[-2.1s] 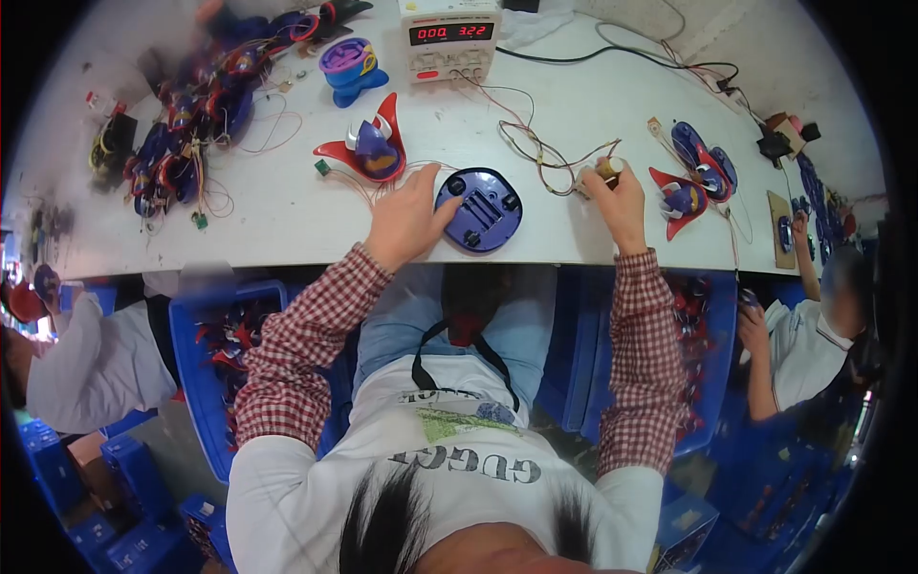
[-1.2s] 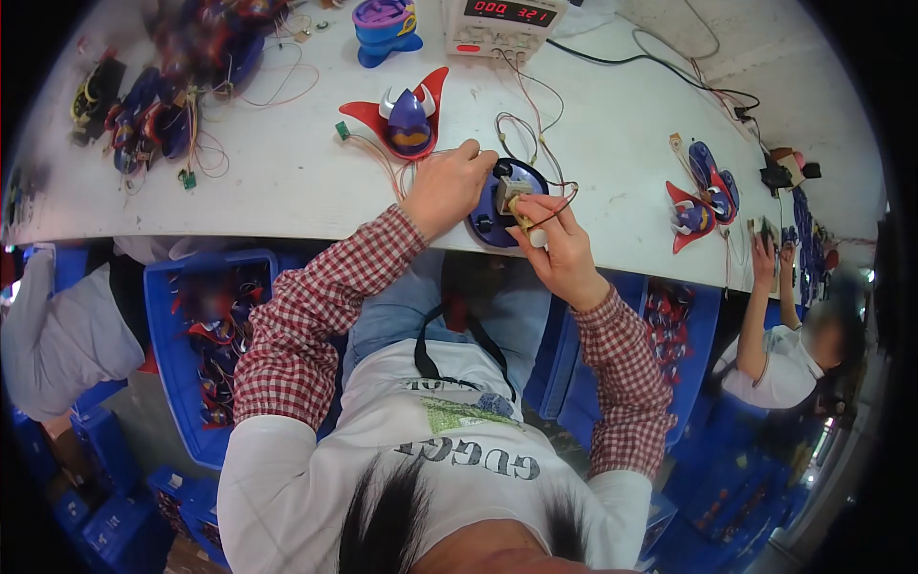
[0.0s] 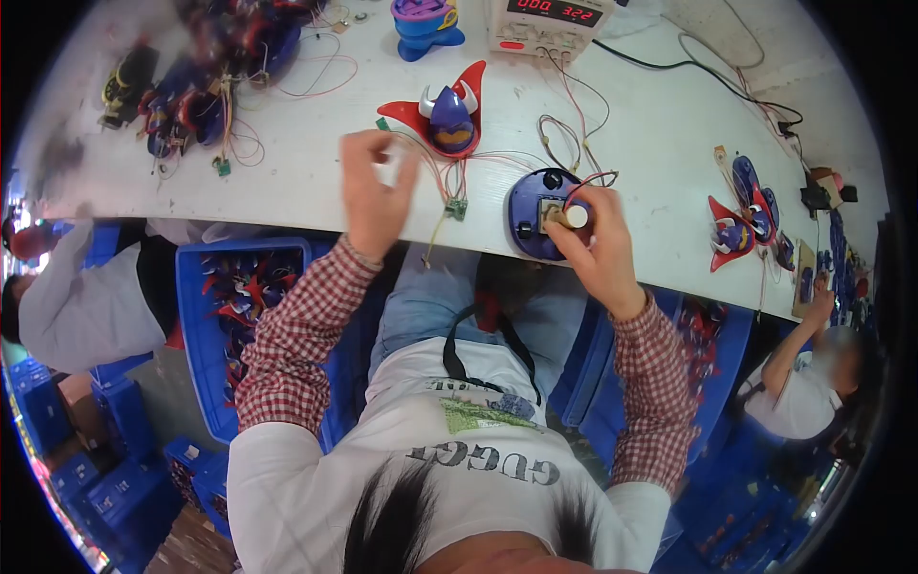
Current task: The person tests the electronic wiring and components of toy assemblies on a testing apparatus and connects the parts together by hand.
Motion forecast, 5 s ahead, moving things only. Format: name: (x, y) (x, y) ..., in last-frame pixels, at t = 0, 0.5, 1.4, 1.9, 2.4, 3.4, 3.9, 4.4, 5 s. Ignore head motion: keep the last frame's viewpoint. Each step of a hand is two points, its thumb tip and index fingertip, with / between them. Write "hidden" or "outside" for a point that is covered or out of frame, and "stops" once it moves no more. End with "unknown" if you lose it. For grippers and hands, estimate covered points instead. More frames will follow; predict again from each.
purple horned toy head with red collar: (449, 119) (451, 121) (475, 93) (490, 97) (496, 103) stops
wire harness with small circuit boards: (453, 205) (452, 206) (459, 180) (480, 191) (473, 180) (448, 200) (455, 205) (476, 201) (490, 211)
left hand: (421, 158)/(401, 134) (397, 140)/(388, 118) (385, 220)/(383, 196) (441, 120)/(454, 104) (420, 143)/(424, 137) (391, 256)/(392, 241) (408, 263)/(414, 255) (417, 214)/(430, 192) (496, 186)/(503, 177)
right hand: (565, 229)/(576, 201) (475, 70)/(495, 64) (512, 61)/(509, 71) (535, 73)/(530, 80) (545, 88)/(541, 90) (432, 272)/(427, 253) (421, 265)/(418, 245) (466, 291)/(477, 262) (472, 288)/(467, 285)

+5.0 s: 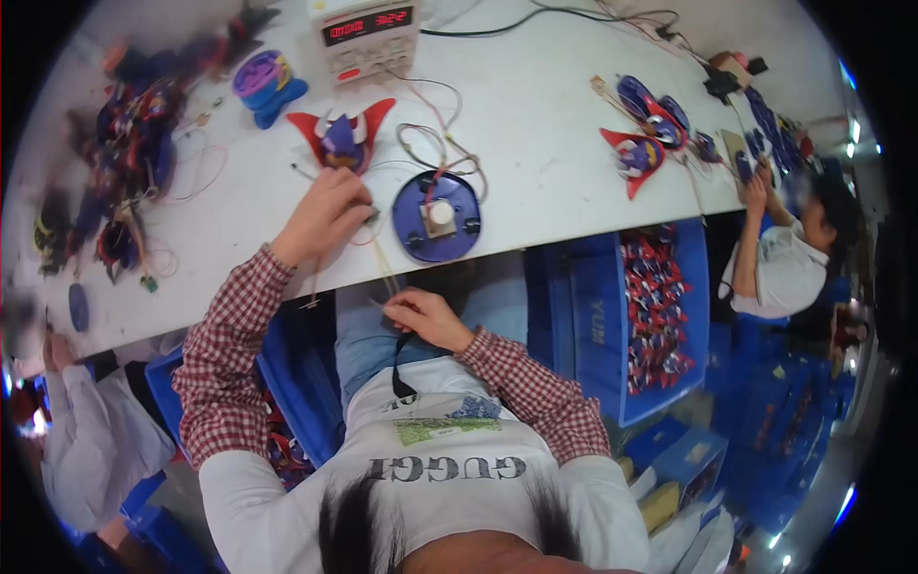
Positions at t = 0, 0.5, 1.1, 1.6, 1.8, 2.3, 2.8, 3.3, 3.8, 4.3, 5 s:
left hand: (367, 213)/(372, 202) (366, 209)/(368, 205) (370, 205)/(371, 204) (303, 258)/(300, 231) (320, 317)/(312, 301) (316, 298)/(318, 292) (323, 294)/(325, 287) (340, 300)/(335, 296) (348, 297)/(341, 298) (346, 298)/(341, 301) (341, 301)/(336, 299)
right hand: (393, 312)/(389, 310) (404, 307)/(406, 313) (407, 310)/(412, 319) (403, 315)/(406, 326) (390, 324)/(393, 334) (372, 324)/(372, 334) (350, 313)/(348, 302) (356, 303)/(352, 291) stops

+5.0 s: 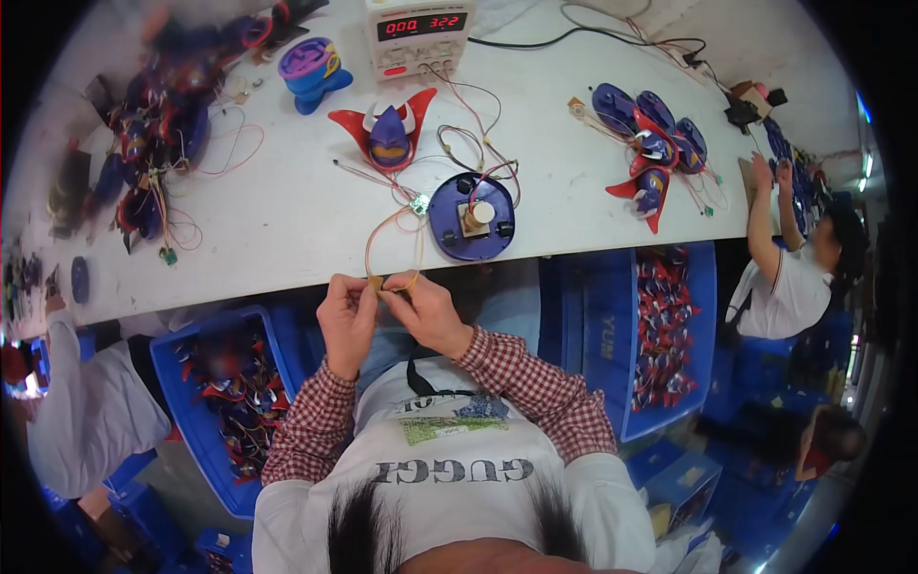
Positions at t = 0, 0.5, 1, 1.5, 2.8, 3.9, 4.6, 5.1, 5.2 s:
purple horned toy head with red collar: (387, 138) (387, 138) (387, 138) (387, 138) (478, 191) hidden hidden hidden hidden
wired battery test plug with white cap: (476, 217) (476, 217) (494, 230) (563, 179) stops
purple horned toy head with red collar: (653, 146) (653, 146) (653, 146) (653, 146) (653, 146) (653, 146) (653, 146) (738, 144) (718, 144)
left hand: (371, 291)/(366, 289) (468, 254)/(451, 176) (477, 257)/(453, 175) (396, 170)/(343, 135) (474, 235)/(440, 192) (254, 390)/(245, 387) (630, 193)/(659, 179) (635, 194)/(660, 205) (631, 194)/(655, 204)
right hand: (389, 298)/(385, 284) (475, 290)/(483, 264) (487, 230)/(496, 214) (572, 174)/(597, 152) (499, 205)/(509, 173) (359, 363)/(352, 344) (679, 218)/(682, 211) (691, 156)/(693, 143) (676, 145)/(680, 131)

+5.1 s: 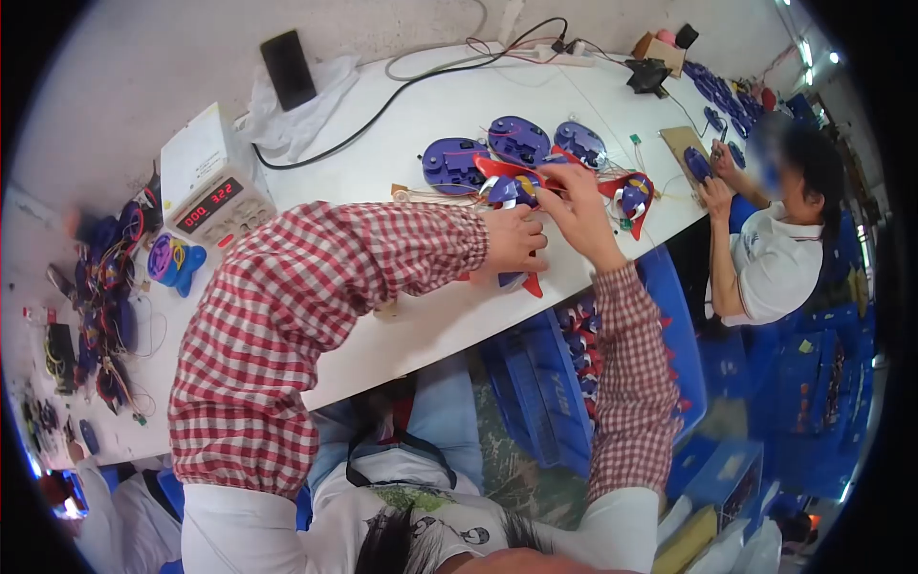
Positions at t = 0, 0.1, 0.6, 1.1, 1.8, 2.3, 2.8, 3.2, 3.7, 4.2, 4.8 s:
wired battery test plug with white cap: (386, 307) (386, 307) (386, 307) (386, 307) (386, 307) (386, 307) (386, 307) (386, 307) (386, 307) (321, 322) (293, 330)
purple horned toy head with red collar: (511, 267) (508, 272) (485, 221) (291, 23) (146, 49) (28, 249) (155, 412) (187, 345) (191, 355) stops
round purple toy base: (455, 164) (455, 164) (455, 164) (455, 164) (453, 151) (298, 214) (259, 347) (284, 340) (293, 338) (293, 338) (309, 319)
purple horned toy head with red collar: (511, 189) (510, 189) (527, 206) (541, 232) (521, 232) stops
wire harness with small circuit boards: (423, 194) (423, 194) (398, 161) (366, 121) (225, 175) (186, 348) (193, 476) (241, 430) (217, 423) stops
left hand: (497, 263)/(537, 261) (490, 267)/(528, 264) (475, 228)/(503, 184) (303, 7)/outside (155, 78)/(136, 67) (43, 298)/(34, 241) (173, 421)/(140, 379) (203, 349)/(178, 342) (204, 370)/(174, 355) (256, 387)/(239, 361) (278, 332)/(271, 323)
right hand: (546, 188)/(547, 168) (531, 179)/(532, 157) (544, 191)/(537, 188) (560, 192)/(565, 178) (462, 168)/(463, 115) (289, 241)/(284, 163) (273, 368)/(233, 365) (313, 377)/(270, 373) (385, 316)/(397, 272) (317, 321)/(317, 302) (295, 345)/(278, 329)

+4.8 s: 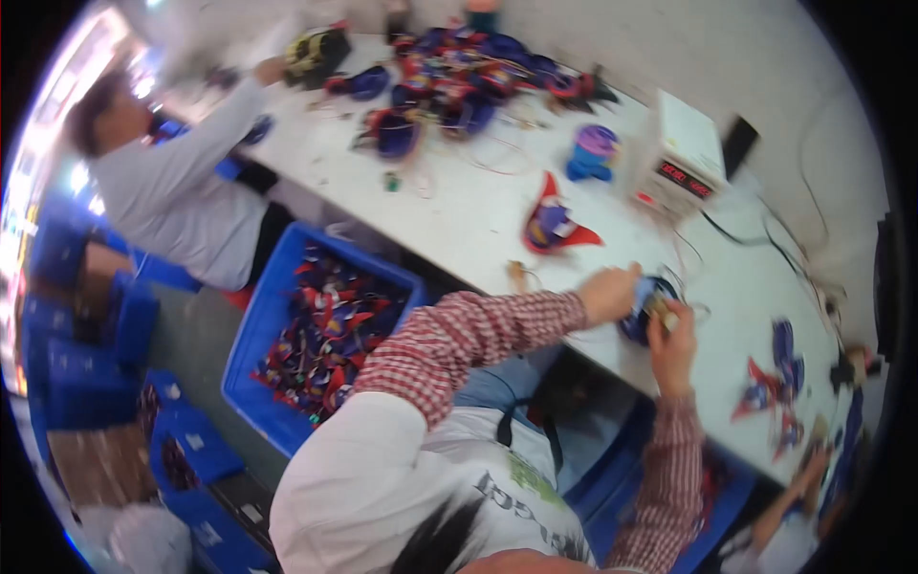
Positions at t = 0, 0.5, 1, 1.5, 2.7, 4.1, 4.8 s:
wire harness with small circuit boards: (521, 276) (521, 276) (521, 276) (527, 308) (533, 316) (545, 305) (548, 305)
left hand: (628, 292)/(625, 280) (630, 293)/(628, 280) (593, 279)/(603, 264) (495, 288)/(507, 269) (516, 363)/(520, 356) (517, 282)/(527, 270) (520, 280)/(528, 269)
right hand: (656, 320)/(667, 303) (650, 323)/(658, 309) (661, 319)/(674, 309) (518, 354)/(537, 330) (529, 359)/(523, 351) (549, 348)/(539, 347) (548, 350)/(540, 349)

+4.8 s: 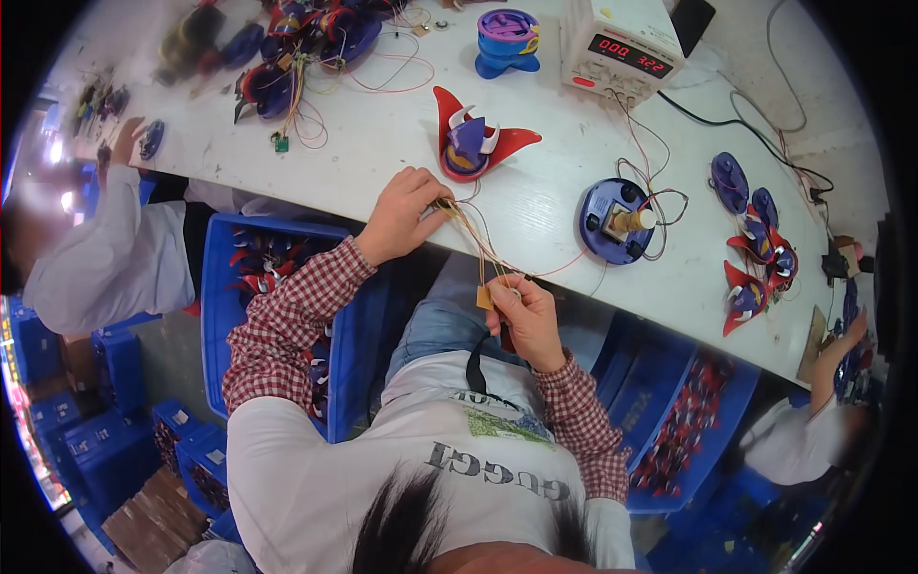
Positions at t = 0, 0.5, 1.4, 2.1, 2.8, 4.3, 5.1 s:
wire harness with small circuit boards: (478, 244) (476, 242) (475, 237) (465, 245) (457, 242) (410, 239) (423, 254)
left hand: (445, 211)/(451, 197) (444, 210)/(446, 194) (444, 209)/(447, 195) (466, 301)/(461, 303) (463, 296)/(459, 304) (452, 281)/(468, 269) (486, 301)/(487, 293)
right hand: (496, 290)/(486, 288) (497, 288)/(487, 287) (485, 290)/(479, 287) (483, 287)/(476, 280) (476, 297)/(475, 285) (454, 304)/(454, 280) (435, 210)/(439, 197)

